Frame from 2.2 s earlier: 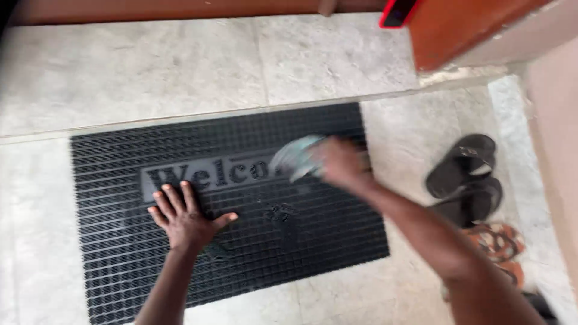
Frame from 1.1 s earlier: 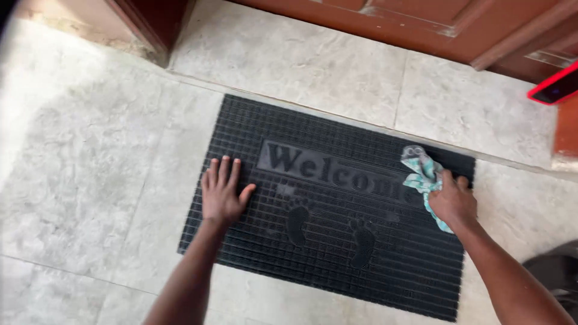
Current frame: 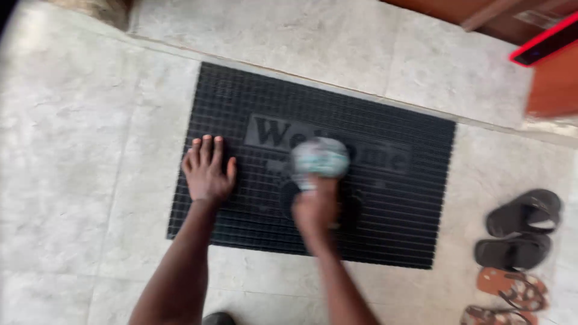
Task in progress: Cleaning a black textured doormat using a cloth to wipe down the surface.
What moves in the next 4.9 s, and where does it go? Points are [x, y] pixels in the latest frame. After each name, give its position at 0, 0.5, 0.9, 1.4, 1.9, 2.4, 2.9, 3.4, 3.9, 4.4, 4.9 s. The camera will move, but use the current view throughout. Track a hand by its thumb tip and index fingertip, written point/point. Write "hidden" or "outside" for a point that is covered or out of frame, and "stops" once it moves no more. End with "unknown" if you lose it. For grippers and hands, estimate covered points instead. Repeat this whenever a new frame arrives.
teal, white and grey cloth: [319, 161] [427, 235] [217, 216] [379, 243] [332, 239] [237, 198] [448, 222] [289, 138] [340, 103] [246, 101] [253, 81]
left hand: [232, 161]/[217, 137] [230, 194]/[227, 135] [218, 185]/[219, 134] [225, 194]/[223, 135] [229, 189]/[230, 131] [229, 167]/[228, 131] [230, 197]/[228, 136] [226, 200]/[223, 143] [225, 197]/[222, 149] [261, 140]/[223, 114] [266, 104]/[261, 72]
right hand: [309, 199]/[317, 177] [415, 245]/[431, 234] [231, 238]/[229, 216] [361, 256]/[377, 241] [342, 249]/[347, 240] [236, 219]/[243, 202] [438, 217]/[458, 208] [306, 147]/[304, 138] [316, 126]/[326, 107] [337, 138]/[354, 125] [338, 142]/[354, 124]

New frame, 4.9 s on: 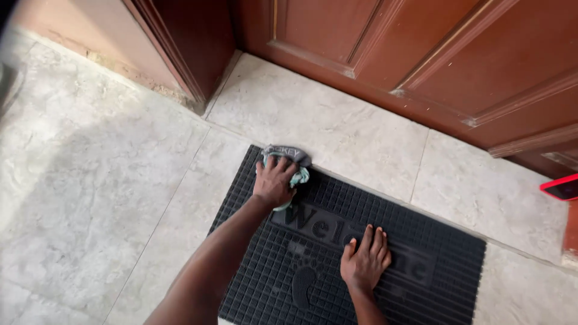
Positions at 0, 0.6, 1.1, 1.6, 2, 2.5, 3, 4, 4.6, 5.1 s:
teal, white and grey cloth: [286, 170] [229, 251] [233, 198] [229, 241] [229, 215] [192, 276] outside [312, 286] [372, 293] [258, 239]
left hand: [293, 191]/[294, 164] [238, 281]/[237, 246] [248, 213]/[243, 186] [235, 264]/[245, 236] [235, 235]/[239, 207] [195, 295]/[196, 262] outside [236, 243]/[231, 226] [249, 241]/[241, 216] [250, 243]/[247, 213]
right hand: [353, 237]/[370, 224] [358, 241]/[376, 227] [275, 187]/[286, 167] [266, 178]/[277, 157] [268, 184]/[279, 163] [261, 200]/[276, 177] [263, 217]/[275, 191] [292, 299]/[313, 265] [367, 314]/[375, 290] [261, 256]/[268, 234]

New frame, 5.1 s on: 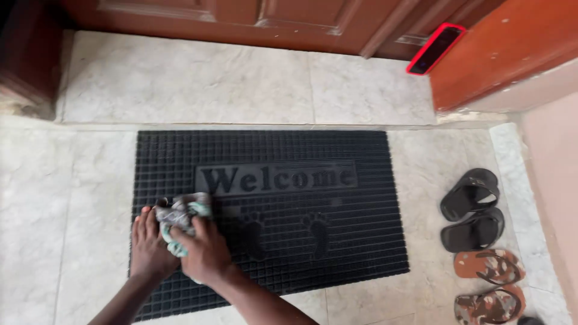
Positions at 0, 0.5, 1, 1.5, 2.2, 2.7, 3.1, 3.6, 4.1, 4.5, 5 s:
teal, white and grey cloth: [184, 222] [373, 190] [340, 187] [264, 154] [284, 138] [383, 144] [290, 148] [286, 178] [394, 171] [396, 180] [262, 233]
left hand: [183, 231]/[165, 206] [189, 237]/[179, 202] [255, 202]/[248, 154] [255, 202]/[253, 158] [257, 204]/[254, 158] [256, 203]/[252, 152] [257, 206]/[254, 161] [256, 205]/[251, 156] stops
right hand: [197, 235]/[192, 212] [353, 209]/[365, 193] [343, 197]/[345, 188] [271, 178]/[266, 160] [277, 160]/[281, 133] [366, 147]/[373, 138] [306, 155]/[303, 146] [289, 198]/[292, 179] [394, 173]/[403, 160] [387, 195]/[401, 176] [275, 248]/[277, 228]

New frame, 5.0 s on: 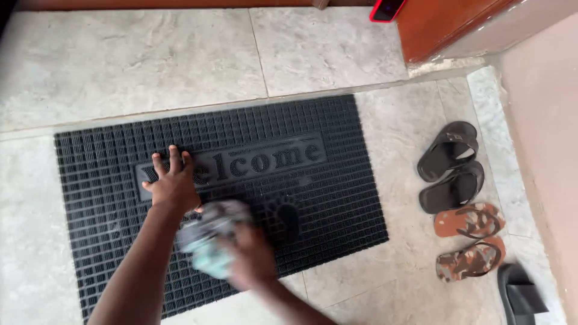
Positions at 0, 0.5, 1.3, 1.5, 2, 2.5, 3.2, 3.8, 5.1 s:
teal, white and grey cloth: [213, 237] [240, 215] [219, 218] [196, 257] [252, 230] [390, 218] [363, 213] [233, 121] [292, 111]
right hand: [231, 251]/[229, 230] [234, 253]/[230, 219] [220, 252]/[224, 220] [223, 269]/[227, 253] [254, 247]/[252, 243] [373, 231]/[386, 222] [359, 220]/[376, 202] [227, 139]/[221, 115] [267, 139]/[270, 118]

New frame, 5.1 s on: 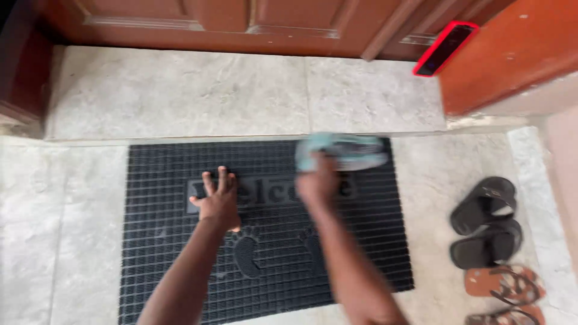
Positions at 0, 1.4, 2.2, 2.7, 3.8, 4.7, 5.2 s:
teal, white and grey cloth: [338, 153] [263, 170] [278, 165] [306, 189] [283, 166] [198, 180] [294, 199]
left hand: [237, 226]/[235, 172] [237, 229]/[236, 175] [239, 226]/[238, 172] [311, 199]/[305, 155] [277, 186]/[274, 164] [202, 204]/[195, 183] [304, 219]/[300, 190]
right hand: [311, 176]/[316, 157] [257, 188]/[252, 175] [252, 182]/[258, 163] [326, 181]/[332, 165] [320, 173]/[329, 159] stops

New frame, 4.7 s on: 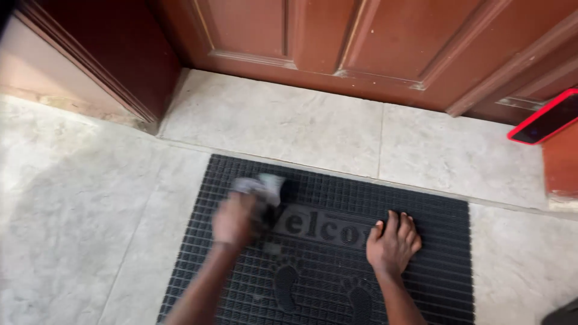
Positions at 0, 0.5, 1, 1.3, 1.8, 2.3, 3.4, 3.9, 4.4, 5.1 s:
teal, white and grey cloth: [258, 194] [342, 238] [264, 189] [287, 200] [218, 193] [328, 296] [387, 218] [347, 212] [307, 182] [396, 207]
left hand: [256, 217]/[255, 197] [348, 262]/[351, 230] [268, 209]/[253, 187] [292, 229]/[282, 203] [234, 219]/[219, 181] outside/[345, 290] [273, 211]/[259, 192] [283, 215]/[269, 193] [280, 220]/[266, 195] [283, 215]/[267, 191]
right hand: [381, 223]/[395, 211] [378, 220]/[392, 209] [370, 216]/[387, 203] [327, 203]/[340, 188] [328, 202]/[339, 188] [330, 205]/[343, 190] [373, 235]/[388, 215] [347, 230]/[351, 217] [300, 209]/[302, 195] [379, 234]/[382, 219]

